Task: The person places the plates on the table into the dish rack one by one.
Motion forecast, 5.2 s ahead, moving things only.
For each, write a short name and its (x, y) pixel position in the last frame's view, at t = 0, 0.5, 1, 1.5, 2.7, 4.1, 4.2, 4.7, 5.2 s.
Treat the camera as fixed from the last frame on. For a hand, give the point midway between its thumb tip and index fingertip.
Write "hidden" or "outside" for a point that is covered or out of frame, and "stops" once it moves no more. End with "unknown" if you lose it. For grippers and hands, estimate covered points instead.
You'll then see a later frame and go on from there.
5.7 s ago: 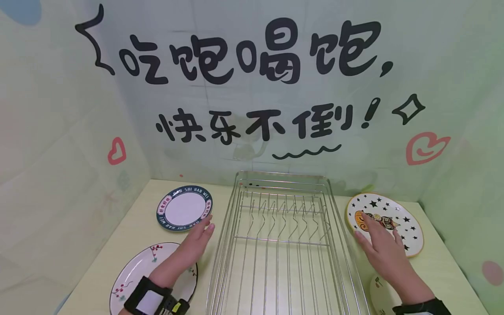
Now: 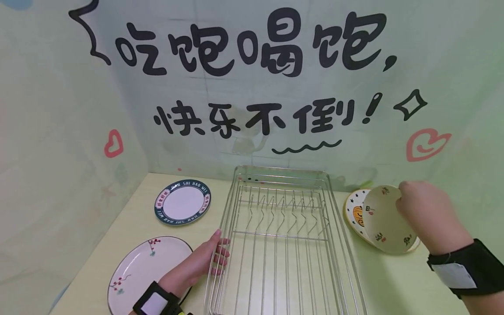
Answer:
small cream plate with little motifs: (390, 220) (369, 203) (350, 200) (333, 203) (321, 212) (318, 215) stops
right hand: (396, 202) (374, 184) (354, 178) (335, 179) (320, 187) (318, 188) (318, 188) (319, 188) (320, 191)

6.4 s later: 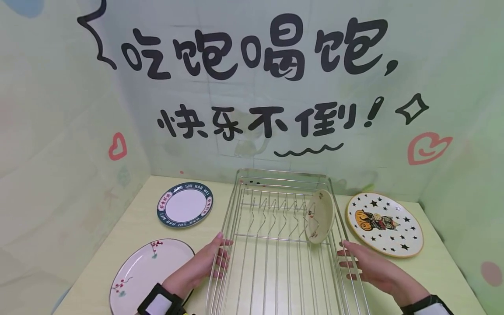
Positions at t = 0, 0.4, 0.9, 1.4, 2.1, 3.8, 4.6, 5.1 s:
dark-rimmed white plate with red berry pattern: (152, 277) (152, 277) (152, 277) (152, 277) (157, 279) (156, 277) (158, 269) (168, 253)
left hand: (226, 235) (226, 235) (226, 235) (213, 232) (173, 241) (129, 274) (129, 266) (139, 249)
right hand: (335, 239) (332, 253) stops

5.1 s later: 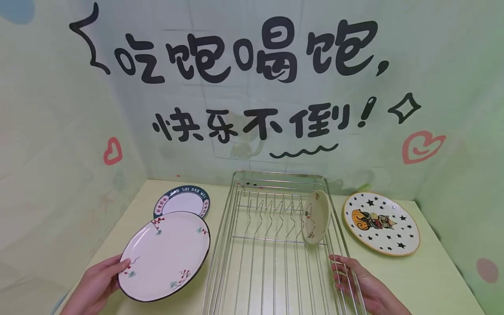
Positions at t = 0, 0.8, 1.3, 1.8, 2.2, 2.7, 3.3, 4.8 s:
dark-rimmed white plate with red berry pattern: (165, 256) (209, 234) (233, 236) (249, 245) (257, 252) (256, 254) (257, 253) (269, 261)
left hand: (136, 253) (174, 229) (197, 228) (212, 231) (219, 232) (218, 234) (219, 233) (227, 241)
right hand: (327, 252) (328, 252) (327, 252) (327, 253) (328, 251) (344, 241) (328, 232) (300, 247)

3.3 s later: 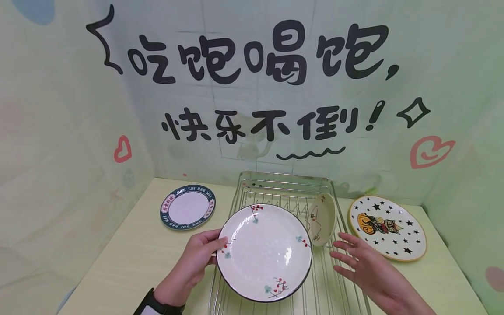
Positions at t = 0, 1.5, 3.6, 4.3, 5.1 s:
dark-rimmed white plate with red berry pattern: (264, 253) (276, 261) (340, 220) (340, 197) (333, 193)
left hand: (226, 232) (233, 241) (223, 251) stops
right hand: (335, 235) (306, 249) (365, 217) (358, 191) (348, 182)

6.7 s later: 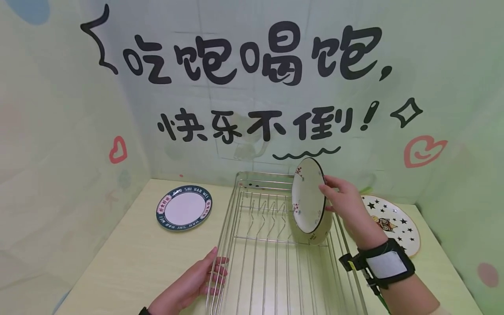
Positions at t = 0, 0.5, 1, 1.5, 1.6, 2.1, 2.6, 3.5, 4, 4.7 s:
dark-rimmed white plate with red berry pattern: (309, 195) (304, 198) (300, 205) (301, 209) stops
left hand: (221, 251) (221, 250) (221, 250) (222, 250) (221, 250) (221, 250) (221, 250) (221, 251) (220, 251) (213, 243)
right hand: (316, 180) (311, 182) (305, 187) (308, 191) (309, 192) (311, 195) (313, 196) (345, 237) (333, 252) (330, 253)

